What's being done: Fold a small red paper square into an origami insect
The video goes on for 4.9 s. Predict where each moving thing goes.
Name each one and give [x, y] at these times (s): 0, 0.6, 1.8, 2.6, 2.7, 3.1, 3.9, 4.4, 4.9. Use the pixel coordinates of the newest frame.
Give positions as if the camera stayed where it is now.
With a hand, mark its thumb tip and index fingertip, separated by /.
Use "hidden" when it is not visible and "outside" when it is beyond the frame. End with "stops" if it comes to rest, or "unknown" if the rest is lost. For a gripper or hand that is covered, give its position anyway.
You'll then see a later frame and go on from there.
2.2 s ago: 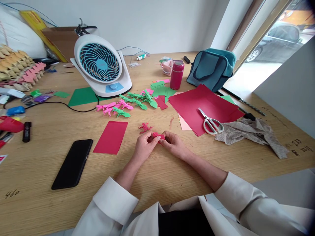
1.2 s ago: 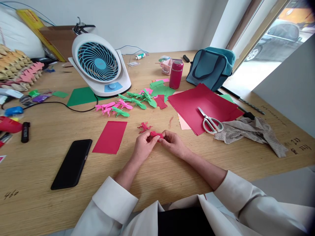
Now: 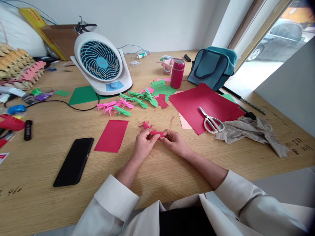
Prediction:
left hand: [159, 135]/[157, 137] [157, 132]/[157, 134] [156, 136]/[159, 134] [151, 128]/[157, 135] [156, 130]/[158, 135] [160, 134]/[160, 133] stops
right hand: [159, 137]/[163, 140] [160, 137]/[161, 138] [161, 135]/[162, 132] [163, 132]/[165, 134] [163, 132]/[165, 133] [162, 134]/[163, 135] [161, 136]/[161, 134] [160, 137]/[161, 136] [159, 139]/[163, 139]

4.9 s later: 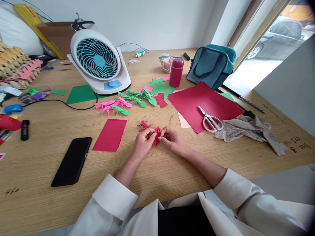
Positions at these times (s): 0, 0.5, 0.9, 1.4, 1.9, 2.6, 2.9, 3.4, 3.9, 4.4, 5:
small folded red paper: [157, 136] [157, 135] [157, 136] [158, 138] [159, 141] [159, 140] [158, 140] [156, 140] [156, 143] [154, 145] [154, 146]
left hand: [157, 134]/[158, 134] [156, 135]/[155, 136] [155, 137]/[156, 127] [156, 136]/[158, 135] [158, 135]/[157, 136] [158, 135]/[157, 136] [158, 135]/[157, 138] [157, 134]/[155, 136] [160, 137]/[159, 137] stops

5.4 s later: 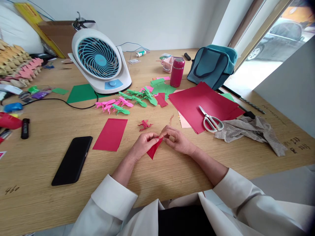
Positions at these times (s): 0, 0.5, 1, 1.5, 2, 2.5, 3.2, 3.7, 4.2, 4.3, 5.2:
small folded red paper: [154, 147] [153, 150] [154, 152] [155, 151] [157, 144] [159, 140] [161, 138] [157, 139] [155, 142] [156, 143] [158, 142]
left hand: [161, 139]/[162, 142] [160, 142]/[161, 146] [158, 145]/[160, 149] [159, 145]/[159, 149] [164, 146]/[160, 145] [158, 140]/[159, 140] [160, 140]/[160, 140] [158, 137]/[161, 139] [159, 138]/[162, 140] [159, 139]/[163, 139] [160, 141]/[161, 142]
right hand: [164, 140]/[160, 140] [163, 144]/[160, 144] [162, 146]/[161, 147] [162, 145]/[163, 145] [162, 141]/[163, 142] [164, 136]/[164, 138] [166, 137]/[164, 140] [162, 138]/[163, 138] stops

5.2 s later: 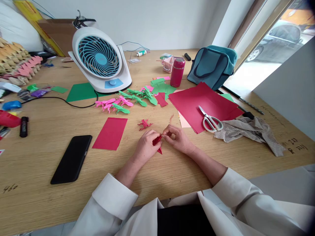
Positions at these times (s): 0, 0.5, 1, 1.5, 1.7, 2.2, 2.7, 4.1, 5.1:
left hand: [160, 140]/[161, 142] [159, 140]/[159, 145] [159, 139]/[162, 142] [160, 134]/[158, 134] [160, 134]/[157, 134] [163, 137]/[160, 135] [160, 136]/[161, 134] [158, 135]/[157, 136] [158, 138]/[159, 142]

